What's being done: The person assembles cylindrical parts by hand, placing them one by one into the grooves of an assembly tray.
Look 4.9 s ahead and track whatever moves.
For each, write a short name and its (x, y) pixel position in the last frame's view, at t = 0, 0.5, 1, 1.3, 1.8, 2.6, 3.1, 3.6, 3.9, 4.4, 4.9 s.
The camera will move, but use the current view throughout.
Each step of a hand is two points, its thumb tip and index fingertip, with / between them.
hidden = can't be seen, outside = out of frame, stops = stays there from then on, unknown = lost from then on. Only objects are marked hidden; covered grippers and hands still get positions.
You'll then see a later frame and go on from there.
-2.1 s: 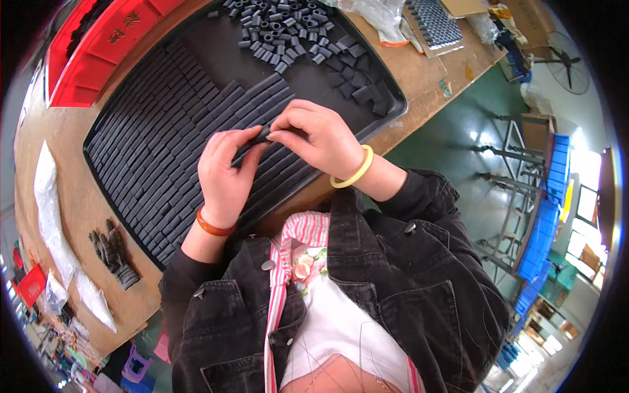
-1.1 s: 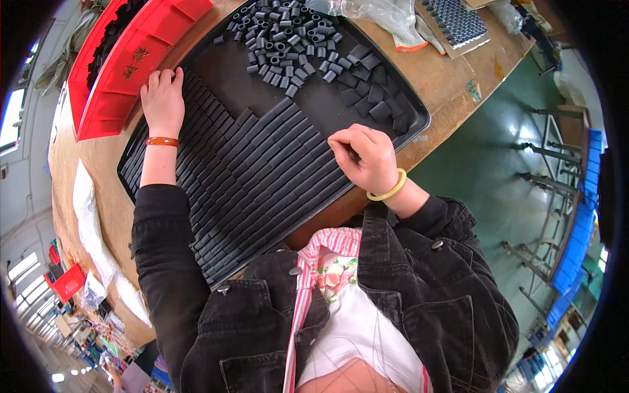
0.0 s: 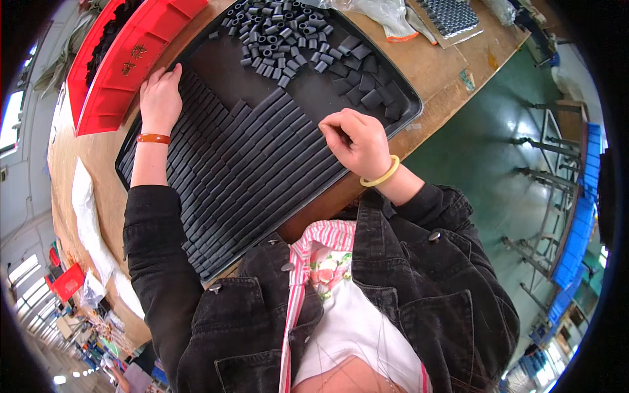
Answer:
handful of small dark cylindrical parts: hidden hidden hidden hidden (362, 54) (382, 75) (381, 90) (364, 104) (314, 133) (309, 133) (324, 135)
left hand: (171, 84)/(178, 65) (176, 89)/(179, 69) (288, 155)/(294, 127) (296, 159)/(303, 136) (297, 156)/(303, 139) (245, 151)/(248, 134) (224, 110)/(235, 98) (250, 125)/(259, 106) (310, 159)/(313, 146) (279, 147)/(276, 128) (277, 147)/(274, 133)
right hand: (327, 128)/(327, 125) (319, 126)/(322, 124) (305, 65)/(315, 41) (313, 56)/(319, 45) (358, 28)/(347, 42) (379, 44)/(368, 59) (378, 61)/(366, 77) (364, 70)/(347, 87) (314, 101)/(303, 122) (287, 138)/(287, 137) (310, 120)/(296, 118)

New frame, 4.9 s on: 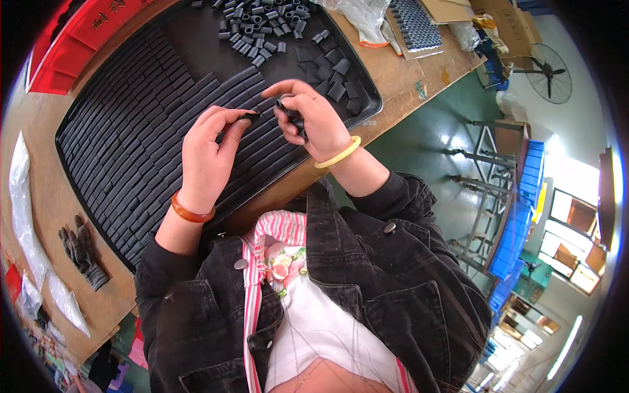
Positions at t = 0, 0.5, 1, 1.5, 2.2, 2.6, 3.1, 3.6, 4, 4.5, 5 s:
handful of small dark cylindrical parts: (294, 118) (283, 112) (280, 124) hidden hidden hidden hidden hidden (279, 117) (281, 126) hidden
black rubber sleeve: (248, 117) (251, 121) (247, 119) (202, 78) (199, 73) (205, 73) (205, 73) hidden hidden hidden hidden
black rubber sleeve: hidden hidden (306, 98) (306, 98) (303, 99) (320, 100) (283, 119) (245, 118) (248, 126) (245, 121) (234, 78)
left hand: (245, 124)/(244, 109) (253, 133)/(253, 117) (249, 130)/(247, 111) (200, 86)/(198, 73) (184, 93)/(194, 67) (234, 131)/(251, 111) (265, 144)/(275, 117) (241, 130)/(237, 118) (250, 136)/(244, 120) (246, 132)/(241, 115) (230, 124)/(224, 103)
right hand: (284, 101)/(268, 97) (261, 109)/(259, 100) (260, 122)/(262, 114) (310, 89)/(306, 86) (304, 101)/(311, 91) (304, 100)/(314, 95) (273, 132)/(267, 129) (274, 113)/(262, 112) (256, 117)/(252, 106) (255, 128)/(264, 114) (250, 74)/(254, 71)

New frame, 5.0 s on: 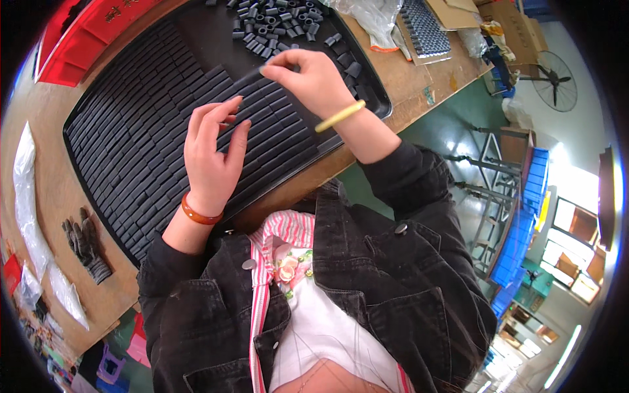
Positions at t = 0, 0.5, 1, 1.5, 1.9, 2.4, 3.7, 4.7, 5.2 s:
black rubber sleeve: (252, 77) (212, 65) hidden hidden hidden hidden hidden hidden hidden
black rubber sleeve: hidden hidden (326, 78) (329, 78) (263, 116) (254, 116) (207, 63) (215, 60) hidden
left hand: (245, 122)/(240, 101) (241, 121)/(245, 107) (241, 123)/(247, 110) (247, 127)/(251, 112) (257, 133)/(254, 108) (250, 128)/(249, 109) (237, 119)/(235, 101) (240, 122)/(246, 105) (242, 123)/(248, 108)
right hand: (266, 74)/(269, 71) (217, 61)/(228, 57) (329, 66)/(340, 58) (334, 81)/(345, 72) (265, 114)/(273, 110) (271, 115)/(266, 107) (216, 52)/(223, 55) (326, 80)/(336, 68) (321, 81)/(333, 69)

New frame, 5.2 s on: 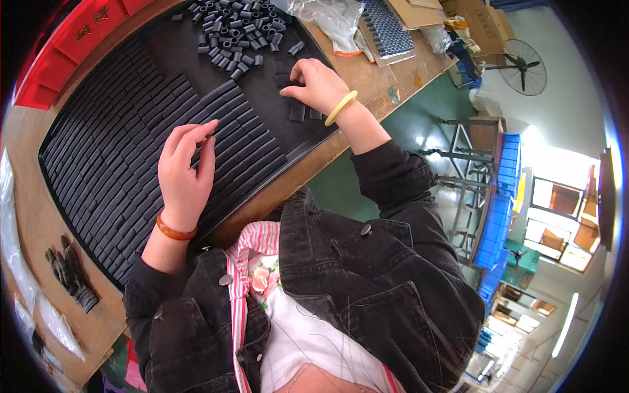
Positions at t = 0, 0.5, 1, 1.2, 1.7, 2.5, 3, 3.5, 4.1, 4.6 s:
handful of small dark cylindrical parts: hidden hidden hidden (260, 137) hidden hidden (263, 125) (252, 128) (240, 117) (244, 118)
black rubber sleeve: (284, 82) (259, 101) (224, 133) (219, 141) (209, 155) (203, 143) (211, 134) (204, 130) (207, 132) (207, 135)
left hand: (209, 140)/(214, 125) (229, 150)/(229, 122) (219, 147)/(215, 125) (208, 141)/(210, 127) (189, 133)/(192, 118) (190, 146)/(200, 120) (210, 143)/(207, 124) (210, 140)/(202, 127) (212, 143)/(205, 128) (213, 144)/(208, 124)
right hand: (285, 90)/(296, 77) (233, 126)/(239, 129) (226, 123)/(229, 133) (247, 103)/(238, 113) (220, 163)/(211, 141) (211, 157)/(217, 145) (247, 100)/(240, 105) (237, 109)/(225, 112) (214, 132)/(223, 112) (215, 136)/(220, 132)

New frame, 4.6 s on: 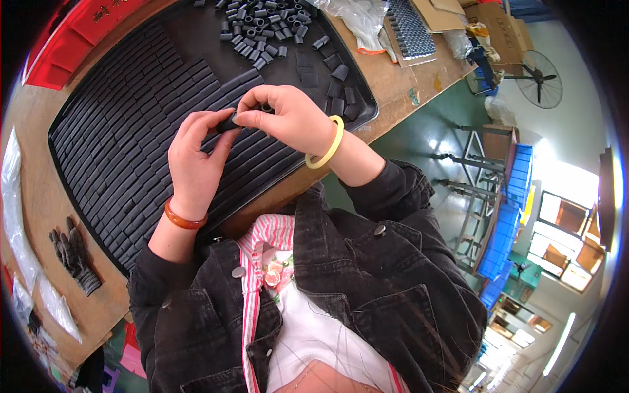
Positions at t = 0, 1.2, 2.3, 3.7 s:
black rubber sleeve: (227, 123) (193, 58) hidden hidden
left hand: (232, 132)/(229, 111) (217, 121)/(212, 97) (220, 124)/(224, 107) (225, 125)/(231, 114)
right hand: (236, 124)/(240, 120) (199, 53)/(207, 49) (311, 11)/outside (307, 11)/(307, 4)

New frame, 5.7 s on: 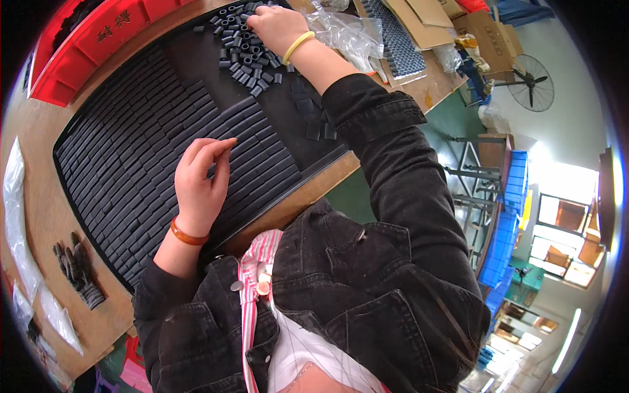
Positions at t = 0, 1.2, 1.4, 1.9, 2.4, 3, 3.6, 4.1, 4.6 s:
handful of small gray tubes: hidden hidden hidden hidden hidden hidden hidden (292, 99) (251, 130)
right hand: (255, 26)/(256, 26) (233, 144)/(240, 133) (230, 149)/(237, 142) (256, 88)/(274, 68) (266, 88)/(276, 74) (272, 85)/(281, 73) (272, 78)/(277, 70) (295, 74)/(278, 82) (237, 136)/(235, 132)

